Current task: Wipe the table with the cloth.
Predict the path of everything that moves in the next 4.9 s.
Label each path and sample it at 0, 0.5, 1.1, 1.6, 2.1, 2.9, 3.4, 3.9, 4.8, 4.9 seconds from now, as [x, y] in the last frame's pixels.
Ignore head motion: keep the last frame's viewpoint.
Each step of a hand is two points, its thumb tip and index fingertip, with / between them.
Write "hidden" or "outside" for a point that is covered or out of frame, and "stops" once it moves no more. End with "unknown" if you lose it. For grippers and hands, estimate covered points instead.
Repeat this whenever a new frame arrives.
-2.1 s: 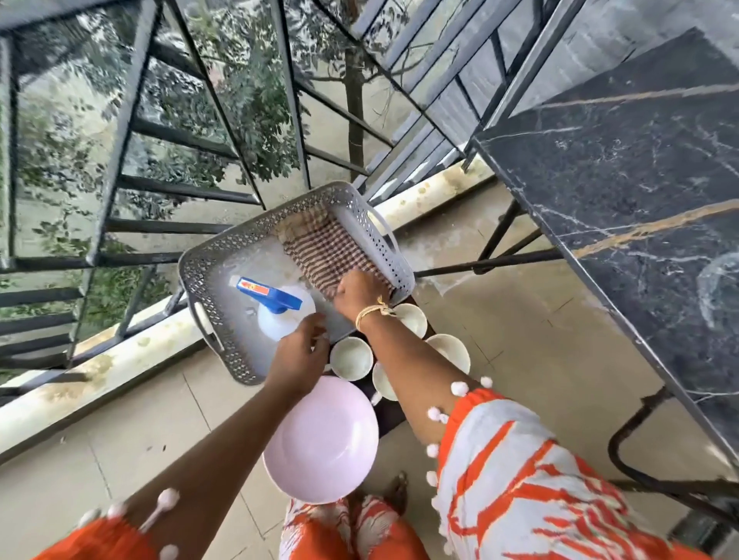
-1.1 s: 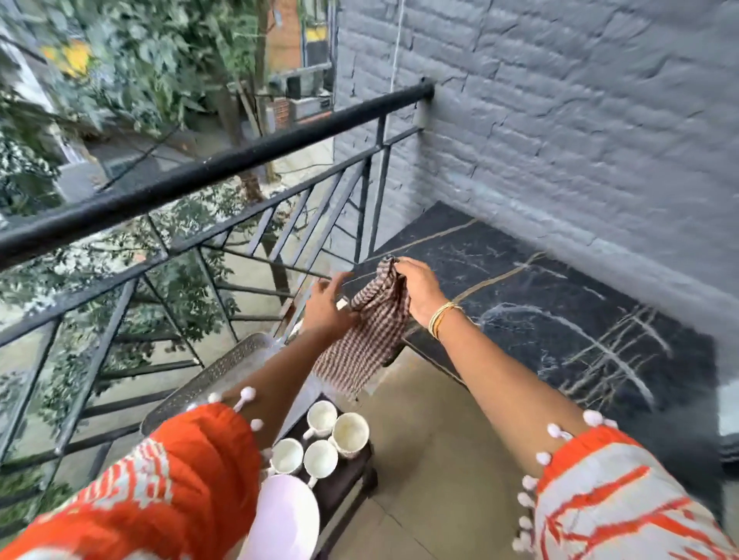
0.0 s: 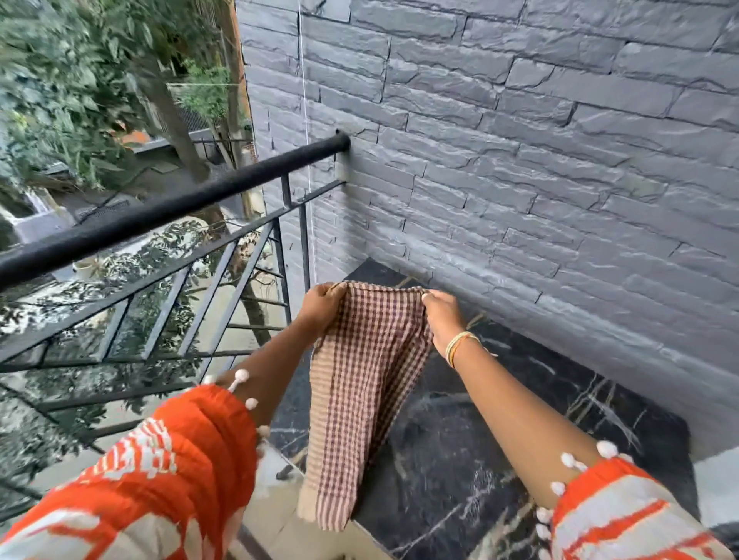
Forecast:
brown checkered cloth: [360, 381] [355, 331] [365, 354] [401, 293] [368, 287] [395, 279] [378, 310] [445, 302] [431, 294] [424, 297]
left hand: [345, 278]/[350, 289] [335, 294]/[329, 297] [318, 342]/[322, 337] [343, 303]/[332, 289] [339, 300]/[330, 286] [339, 302]/[332, 287] [338, 302]/[333, 288] [337, 304]/[335, 290] [320, 325]/[316, 309] [320, 324]/[317, 309]
right hand: [422, 296]/[415, 304] [390, 304]/[385, 303] [312, 375]/[330, 345] [397, 293]/[407, 285] [365, 288]/[368, 280] [389, 281]/[396, 278] [367, 321]/[370, 316] [439, 301]/[451, 303] [423, 298]/[435, 301] [417, 298]/[430, 301]

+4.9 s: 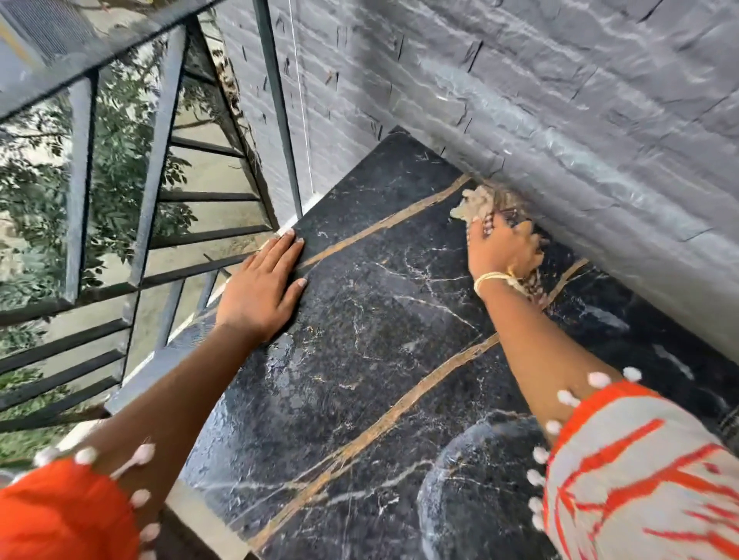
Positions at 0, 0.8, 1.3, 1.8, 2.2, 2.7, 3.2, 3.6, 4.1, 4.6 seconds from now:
brown checkered cloth: [492, 219] [433, 182] [361, 228] [183, 354] [342, 240] [166, 414] [369, 312] [283, 508] [397, 365] [439, 280]
left hand: [304, 277]/[298, 239] [302, 278]/[294, 241] [206, 339]/[191, 314] [124, 382]/[140, 388] [122, 387]/[156, 374] [102, 417]/[142, 402] [167, 438]/[179, 447] [208, 455]/[208, 470] [243, 445]/[218, 408] [342, 338]/[336, 297]
right hand: [481, 222]/[499, 226] [413, 186]/[435, 185] [368, 241]/[381, 222] [173, 372]/[185, 333] [330, 257]/[355, 238] [183, 440]/[180, 396] [353, 337]/[374, 306] [299, 536]/[286, 483] [377, 404]/[387, 366] [446, 298]/[448, 268]

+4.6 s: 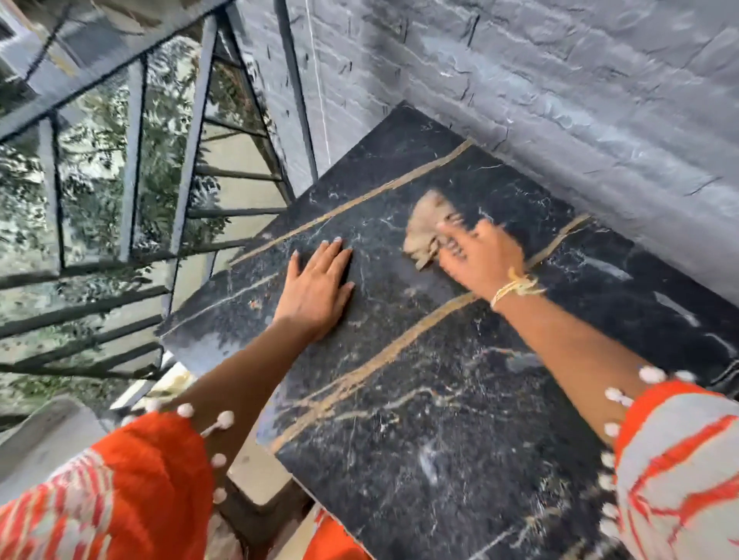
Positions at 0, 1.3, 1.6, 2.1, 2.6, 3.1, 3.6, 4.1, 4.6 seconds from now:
brown checkered cloth: [439, 233] [341, 172] [389, 117] [434, 131] [439, 191] [406, 333] [398, 524] outside outside
left hand: [349, 281]/[344, 247] [369, 236]/[345, 198] [368, 236]/[345, 199] [366, 236]/[345, 201] [364, 240]/[348, 207] [378, 296]/[372, 278] [407, 485]/[425, 495] outside outside
right hand: [445, 248]/[448, 223] [348, 172]/[345, 155] [387, 118]/[394, 107] [432, 124]/[453, 142] [429, 209]/[445, 195] [421, 299]/[386, 305] [425, 434]/[363, 447] outside outside

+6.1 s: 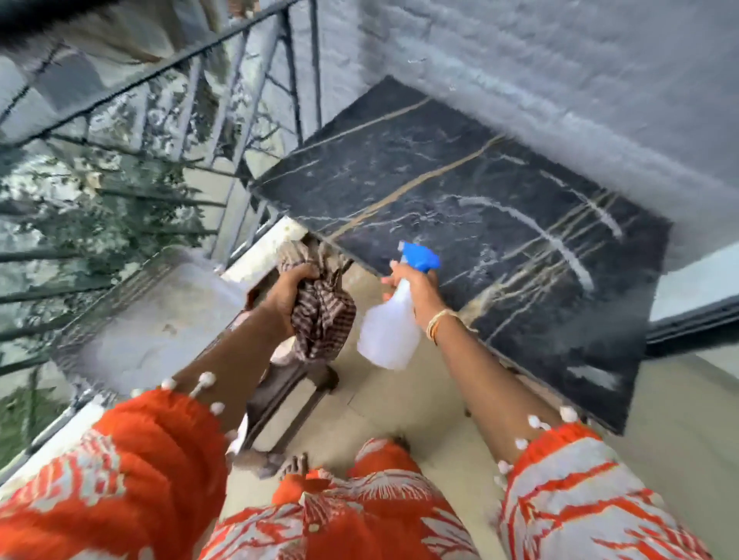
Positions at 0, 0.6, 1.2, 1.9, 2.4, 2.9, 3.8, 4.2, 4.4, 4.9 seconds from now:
brown checkered cloth: [319, 303] [480, 237] [481, 154] [486, 151] [523, 173] [557, 197] [539, 213] [482, 211] [467, 210] [448, 210]
white spray bottle with blue nozzle: [394, 318] [540, 304] [533, 208] [551, 217] [586, 244] [625, 277] [593, 287] [538, 277] [524, 269] [498, 262]
left hand: [325, 272]/[337, 284] [489, 209]/[503, 217] [491, 137]/[498, 145] [498, 134]/[496, 146] [531, 156]/[540, 165] [566, 179]/[573, 190] [546, 194]/[550, 207] [488, 191]/[494, 204] [473, 190]/[479, 203] [453, 190]/[461, 202]
right hand: [393, 265]/[400, 269] [567, 238]/[555, 250] [560, 146]/[546, 160] [576, 161]/[565, 172] [624, 185]/[607, 199] [668, 220]/[652, 232] [616, 226]/[599, 240] [560, 214]/[547, 228] [545, 210]/[541, 220] [515, 201]/[507, 217]

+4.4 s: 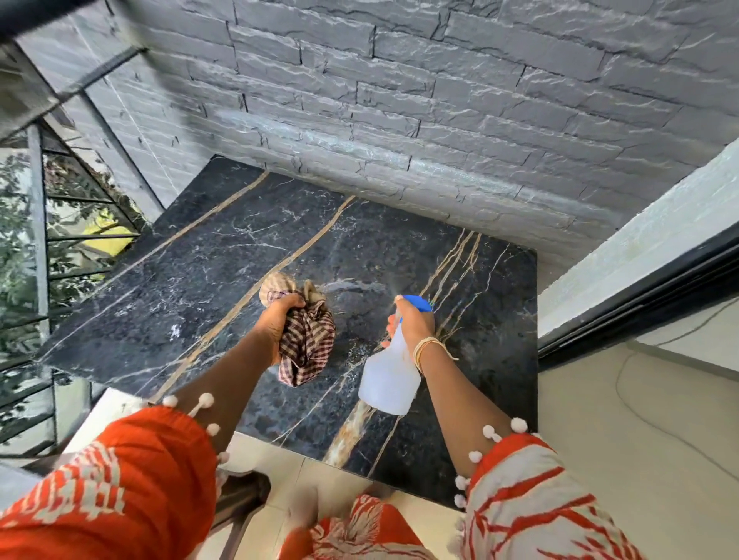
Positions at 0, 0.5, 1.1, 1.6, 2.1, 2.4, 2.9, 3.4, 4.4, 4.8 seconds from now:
brown checkered cloth: [303, 329] [279, 337] [307, 358] [326, 384] [290, 462] [246, 483] [215, 503] [292, 535] outside outside
white spray bottle with blue nozzle: [391, 366] [362, 367] [426, 412] [475, 455] [433, 489] [374, 490] [316, 517] outside outside outside
left hand: [303, 305]/[316, 314] [278, 312]/[294, 321] [312, 334]/[324, 346] [332, 362]/[343, 373] [289, 430]/[307, 436] [243, 453]/[262, 449] [219, 470]/[237, 473] [304, 501]/[319, 512] outside outside
right hand: [392, 300]/[389, 315] [356, 300]/[352, 321] [441, 347]/[432, 367] [501, 389]/[486, 409] [444, 420]/[435, 446] [372, 421]/[367, 447] [319, 441]/[314, 472] [443, 493]/[432, 523] [357, 535]/[358, 539] outside

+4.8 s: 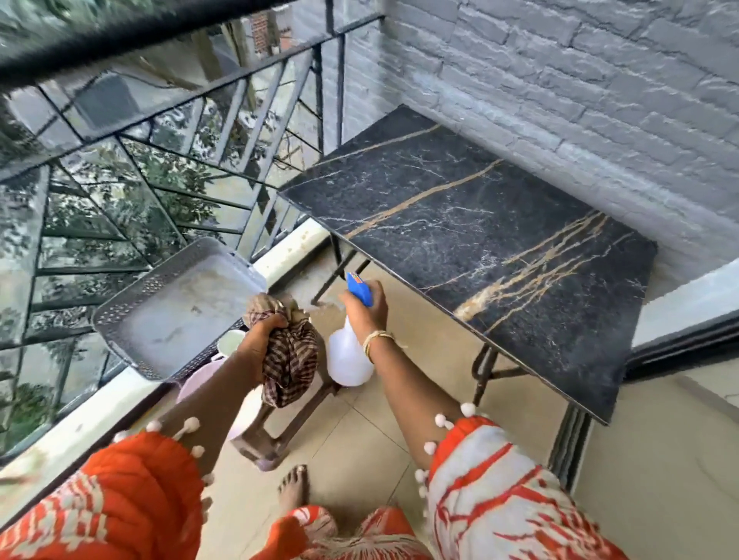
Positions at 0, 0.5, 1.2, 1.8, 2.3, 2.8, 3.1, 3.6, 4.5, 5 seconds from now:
brown checkered cloth: [288, 350] [179, 328] [191, 314] [252, 307] [406, 274] [507, 256] [523, 227] [522, 202] [568, 212] [492, 168]
white spray bottle with blue nozzle: [351, 341] [227, 272] [205, 279] [211, 279] [211, 279] [211, 279] hidden hidden hidden hidden
left hand: [282, 323]/[295, 329] [172, 306]/[183, 302] [182, 297]/[198, 298] [247, 283]/[265, 285] [412, 254]/[423, 261] [516, 234]/[503, 235] [524, 213]/[523, 208] [516, 189]/[518, 187] [470, 176]/[462, 159] [467, 176]/[459, 159]
right hand: [339, 295]/[351, 295] [213, 257]/[226, 253] [195, 268]/[196, 260] [261, 269]/[251, 300] [412, 257]/[411, 263] [529, 237]/[527, 242] [546, 213]/[543, 221] [538, 191]/[555, 196] [550, 200]/[561, 207] [489, 169]/[493, 160]

